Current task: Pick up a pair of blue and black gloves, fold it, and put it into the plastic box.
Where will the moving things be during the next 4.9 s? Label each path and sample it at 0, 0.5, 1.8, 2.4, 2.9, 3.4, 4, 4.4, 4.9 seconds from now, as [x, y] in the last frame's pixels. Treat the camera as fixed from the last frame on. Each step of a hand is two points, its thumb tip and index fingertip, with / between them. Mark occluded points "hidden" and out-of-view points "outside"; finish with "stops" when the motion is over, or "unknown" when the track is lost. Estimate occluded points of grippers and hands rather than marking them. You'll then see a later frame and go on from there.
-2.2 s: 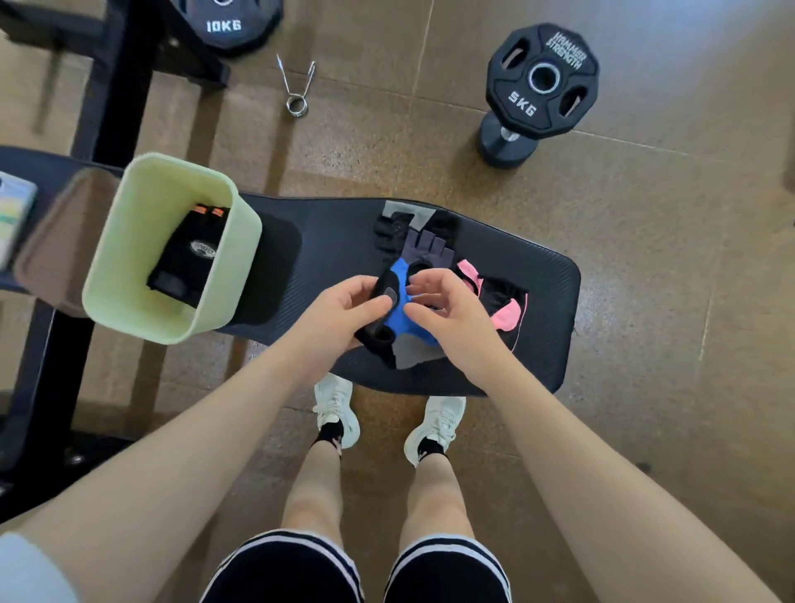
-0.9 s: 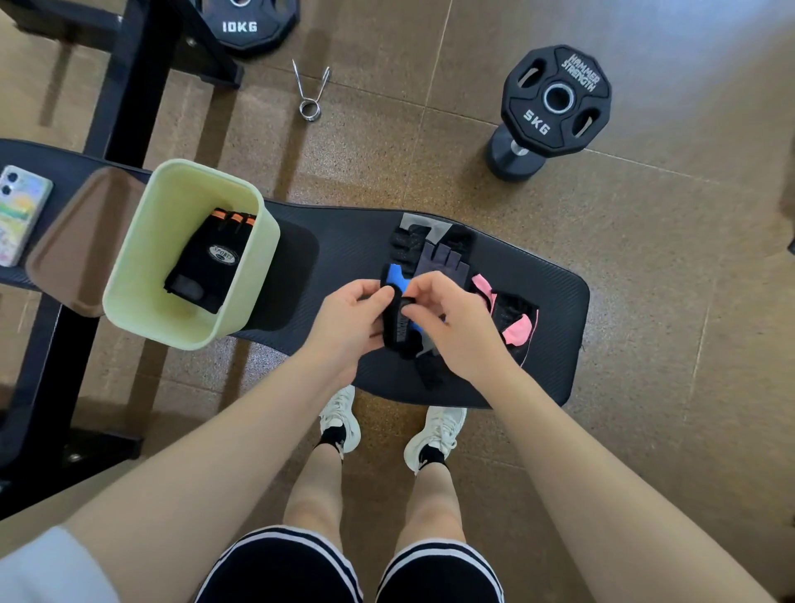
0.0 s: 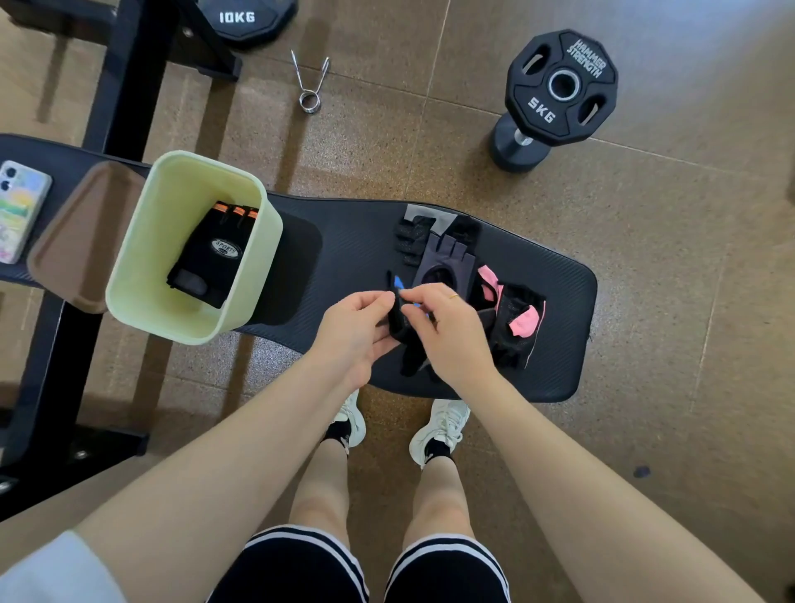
blue and black fingerless glove: [404, 321] [397, 365] [355, 323] [372, 312] [394, 320] [424, 315] [421, 288] [377, 286] [306, 257]
blue and black fingerless glove: [434, 228] [434, 228] [434, 228] [414, 236] [462, 274] [456, 316] [493, 276] [414, 279] [321, 292]
gray and black fingerless glove: [443, 266] [443, 266] [406, 272] [380, 269] stops
left hand: [390, 296]/[398, 296] [391, 352]/[392, 344] [369, 289]/[373, 295] [377, 286]/[386, 283] [403, 289]/[415, 287] [421, 280]/[429, 281] [415, 270]/[407, 262] [373, 272]/[377, 264] [300, 265]/[307, 251]
right hand: [403, 304]/[400, 289] [390, 345]/[394, 340] [420, 295]/[418, 278] [442, 242]/[461, 224] [457, 317]/[452, 303] [487, 367]/[471, 344] [495, 288]/[491, 274] [393, 337]/[402, 284] [343, 302]/[350, 268]

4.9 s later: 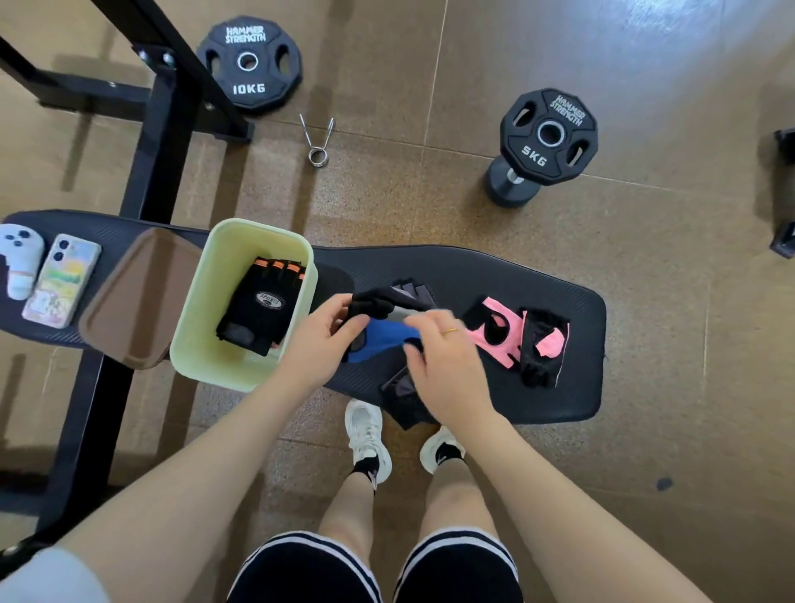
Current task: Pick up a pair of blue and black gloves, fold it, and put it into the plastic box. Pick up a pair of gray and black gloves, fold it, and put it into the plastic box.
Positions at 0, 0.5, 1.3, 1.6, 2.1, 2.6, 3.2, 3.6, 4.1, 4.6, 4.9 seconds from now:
blue and black fingerless glove: [370, 307] [387, 296] hidden hidden [181, 317] [200, 319] [198, 289] [197, 275] [215, 294] hidden hidden
blue and black fingerless glove: [385, 337] [401, 323] [353, 337] [281, 306] [225, 250] [288, 269] [248, 301] [238, 304] [253, 301] stops
left hand: [365, 315]/[372, 302] [379, 307]/[395, 292] [295, 304]/[306, 326] [219, 284]/[222, 279] [132, 225]/[153, 209] [222, 248]/[228, 225] [204, 286]/[199, 263] [199, 320]/[204, 309] [228, 327]/[221, 309] [281, 302]/[286, 283] [392, 343]/[398, 333]
right hand: [405, 344]/[407, 314] [432, 295]/[431, 288] [407, 294]/[408, 303] [334, 266]/[329, 267] [228, 224]/[216, 209] [255, 232]/[246, 221] [222, 285]/[237, 279] [235, 276]/[240, 276] [258, 279]/[244, 251] [389, 272]/[381, 269] [481, 334]/[471, 334]

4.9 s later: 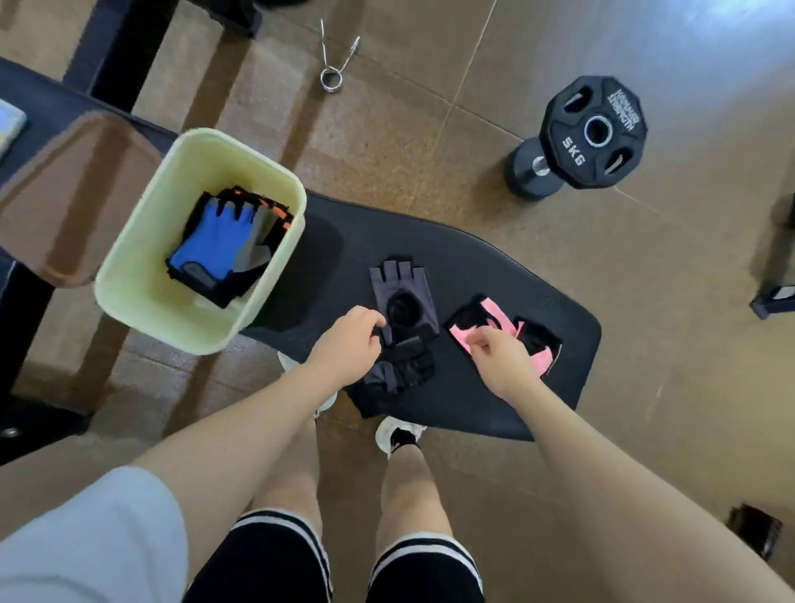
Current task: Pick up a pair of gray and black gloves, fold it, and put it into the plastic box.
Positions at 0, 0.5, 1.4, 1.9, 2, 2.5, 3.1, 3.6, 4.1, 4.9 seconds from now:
gray and black fingerless glove: [402, 300] [402, 300] [445, 316] [466, 319] [468, 302] [479, 282] [508, 280] [514, 287] [270, 301] [212, 247]
gray and black fingerless glove: [391, 375] [387, 378] [373, 343] [394, 314] [384, 298] [279, 302] [457, 364] [492, 326] hidden hidden
left hand: [377, 332]/[385, 321] [361, 379]/[325, 368] [371, 343]/[356, 312] [413, 268]/[420, 268] [400, 254]/[409, 260] [255, 255]/[310, 220] [448, 291]/[502, 263] [501, 307]/[504, 252] [185, 286]/[201, 273] [188, 279]/[179, 285]
right hand: [478, 345]/[466, 341] [431, 320]/[449, 299] [466, 333]/[470, 329] [526, 343]/[560, 308] [534, 356]/[567, 320] [549, 282]/[547, 290] [471, 315]/[479, 304] [494, 382]/[473, 306] [334, 326]/[337, 301] [220, 197]/[230, 192]

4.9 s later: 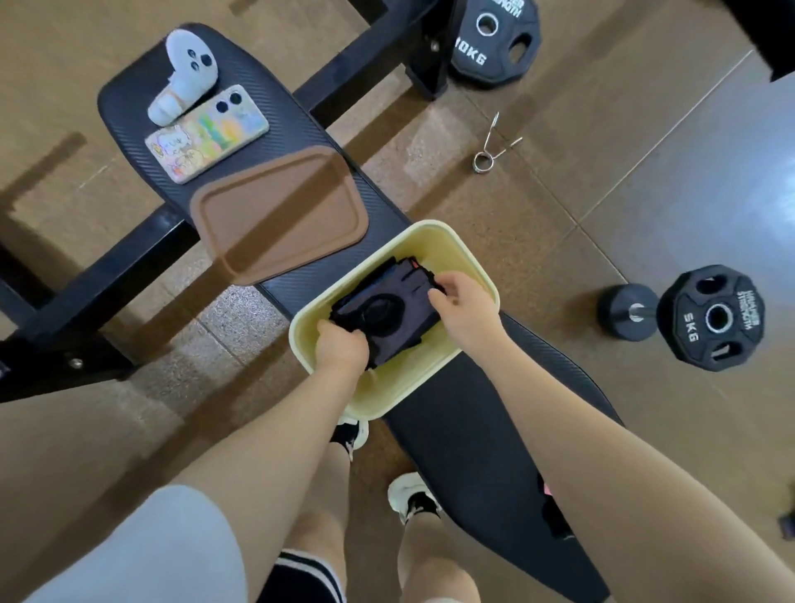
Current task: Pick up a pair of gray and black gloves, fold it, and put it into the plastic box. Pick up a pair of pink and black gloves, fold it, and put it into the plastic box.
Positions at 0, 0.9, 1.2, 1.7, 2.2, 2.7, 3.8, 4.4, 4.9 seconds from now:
pink and black fingerless glove: [590, 490] [590, 490] [583, 470] [652, 501] outside outside outside outside outside
pink and black fingerless glove: [555, 512] [555, 512] [564, 501] [639, 542] outside outside outside outside outside
left hand: [355, 332]/[335, 327] [561, 455]/[560, 447] [565, 441]/[559, 412] [622, 471]/[617, 464] outside outside outside outside outside
right hand: [431, 286]/[431, 277] [640, 517]/[634, 495] [605, 497]/[619, 487] [674, 551]/[675, 533] outside outside outside outside outside

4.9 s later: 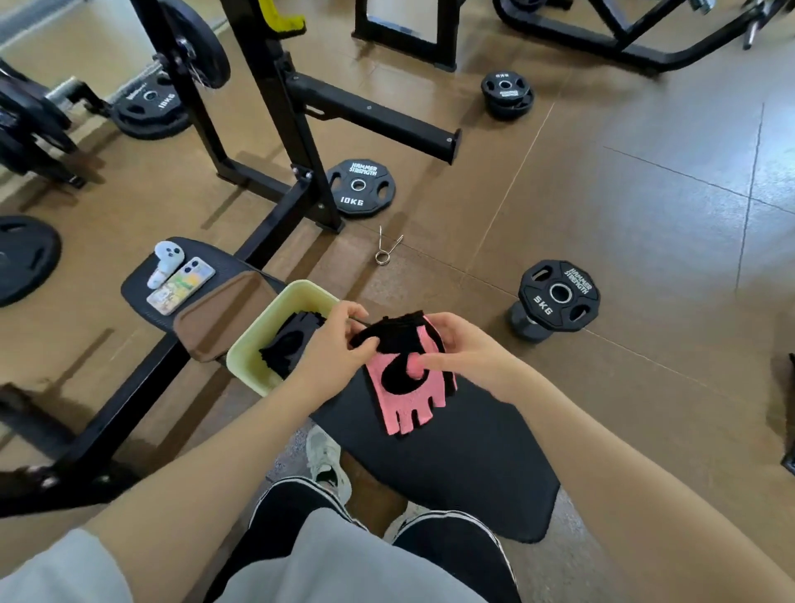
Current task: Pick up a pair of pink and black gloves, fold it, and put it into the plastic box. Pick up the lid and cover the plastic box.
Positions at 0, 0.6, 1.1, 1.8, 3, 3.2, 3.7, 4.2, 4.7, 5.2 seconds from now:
pink and black fingerless glove: [404, 373] [270, 331] [278, 333] [255, 329] [254, 334] hidden hidden hidden hidden hidden
brown plastic lid: [224, 316] [224, 316] [224, 316] [224, 316] [261, 310] [298, 341] [305, 348] [308, 349] [310, 354] [306, 348]
left hand: [376, 340]/[368, 321] [254, 336]/[255, 323] [271, 354]/[265, 361] [245, 338]/[257, 330] [191, 339]/[188, 328] [240, 380]/[240, 379] [239, 360]/[226, 356] [252, 327]/[252, 331] [261, 307]/[256, 322] [228, 352]/[236, 361]
right hand: [413, 360]/[414, 324] [302, 332]/[309, 336] [307, 310]/[318, 306] [270, 313]/[272, 320] [284, 265]/[300, 261] [322, 290]/[324, 282] [327, 294]/[327, 286] [308, 292]/[306, 277] [264, 299]/[280, 300] [334, 287]/[336, 306]

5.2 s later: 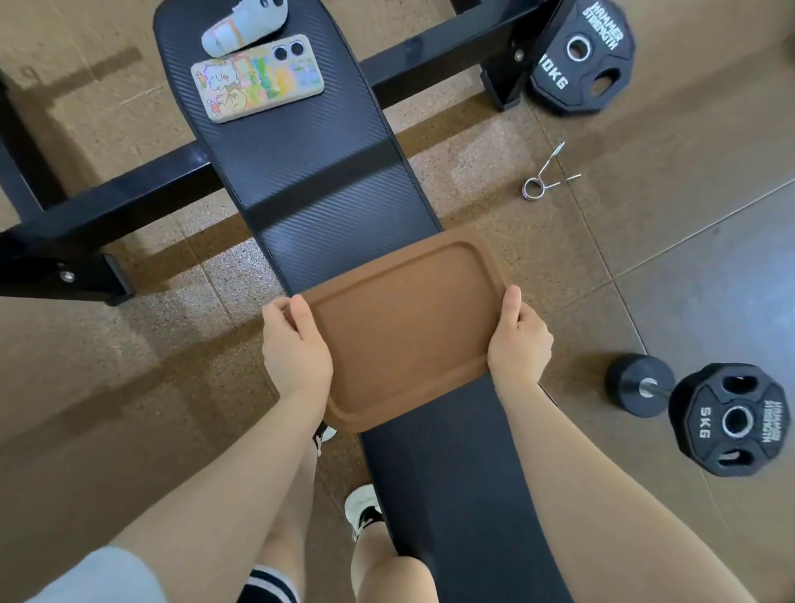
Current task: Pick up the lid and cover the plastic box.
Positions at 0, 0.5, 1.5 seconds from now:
brown plastic lid: [401, 328] [402, 325] [408, 305]
left hand: [289, 295]/[293, 304] [282, 354]/[299, 356] [279, 278]/[285, 285]
right hand: [518, 286]/[502, 328] [472, 346]/[470, 354] [538, 302]/[516, 307]

